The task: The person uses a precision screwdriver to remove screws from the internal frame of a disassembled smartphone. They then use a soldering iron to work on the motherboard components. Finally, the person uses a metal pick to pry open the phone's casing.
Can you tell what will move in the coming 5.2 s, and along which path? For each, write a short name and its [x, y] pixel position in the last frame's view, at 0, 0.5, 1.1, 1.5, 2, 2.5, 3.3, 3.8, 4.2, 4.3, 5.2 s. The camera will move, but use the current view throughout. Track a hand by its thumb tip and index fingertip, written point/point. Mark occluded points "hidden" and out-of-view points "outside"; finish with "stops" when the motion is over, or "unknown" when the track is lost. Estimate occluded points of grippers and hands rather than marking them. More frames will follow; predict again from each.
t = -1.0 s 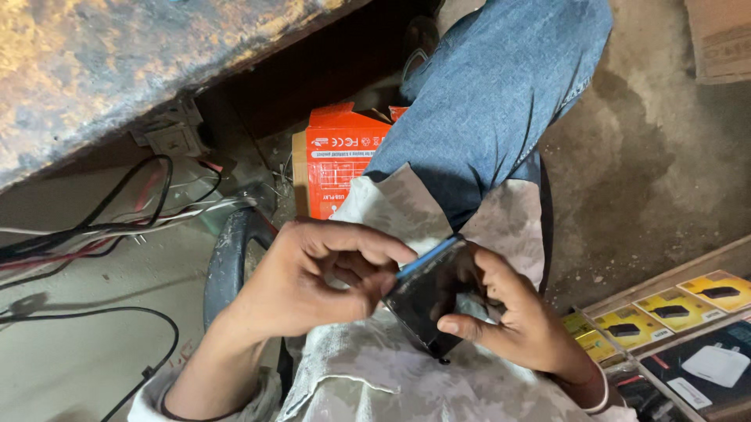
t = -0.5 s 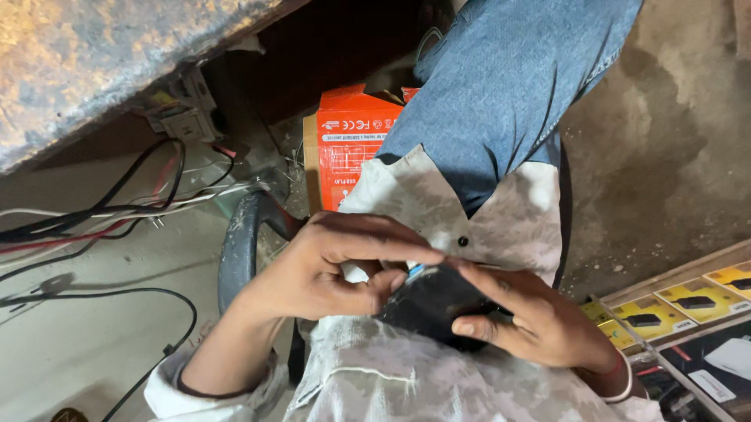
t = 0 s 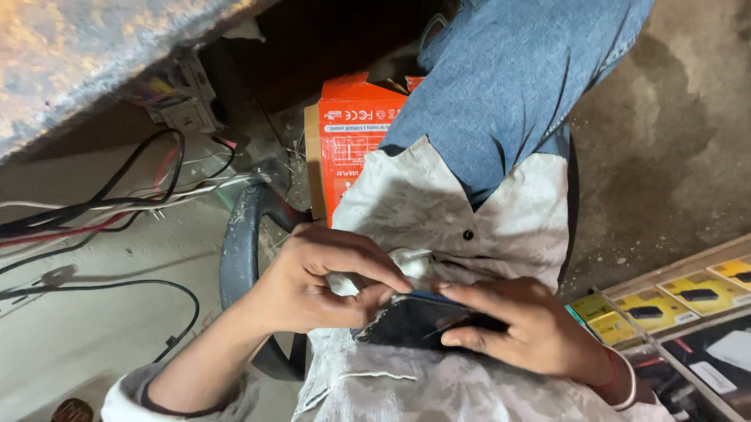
blue-edged smartphone: [428, 320] [487, 310] [495, 305] [500, 314] [498, 309] [532, 276] [526, 276] [476, 296] [478, 250] [470, 229] [558, 228]
left hand: [379, 298]/[399, 287] [389, 325]/[404, 314] [405, 334]/[419, 321] [437, 319]/[458, 292] [481, 291]/[511, 257] [471, 278]/[484, 257] [458, 284]/[467, 259] [424, 293]/[454, 270] [475, 284]/[449, 153] [499, 291]/[449, 148] [442, 248]/[454, 229]
right hand: [456, 342]/[450, 285] [528, 298]/[550, 262] [519, 304]/[546, 253] [561, 342]/[544, 234] [535, 298]/[578, 197] [550, 289]/[585, 220] [534, 294]/[577, 226] [478, 314]/[504, 242] [520, 253]/[530, 210] [525, 245]/[531, 201] [638, 222]/[664, 185]

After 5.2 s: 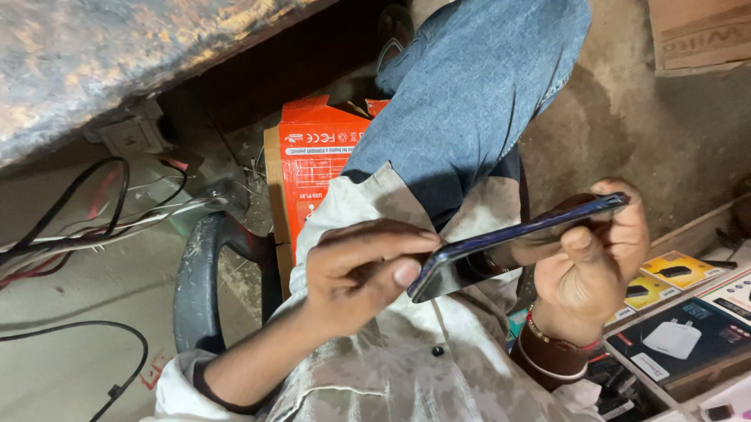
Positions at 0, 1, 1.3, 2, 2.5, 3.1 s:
blue-edged smartphone: [514, 244] [518, 273] [505, 274] [455, 276] [388, 197] [344, 188]
left hand: [411, 269]/[421, 250] [405, 299]/[427, 279] [411, 289]/[431, 266] [423, 284]/[427, 266] [281, 188]/[369, 135] [252, 179]/[339, 124]
right hand: [580, 235]/[597, 201] [549, 269]/[594, 221] [513, 291]/[557, 236] [434, 308]/[454, 227] [431, 290]/[451, 279] [377, 290]/[418, 229]

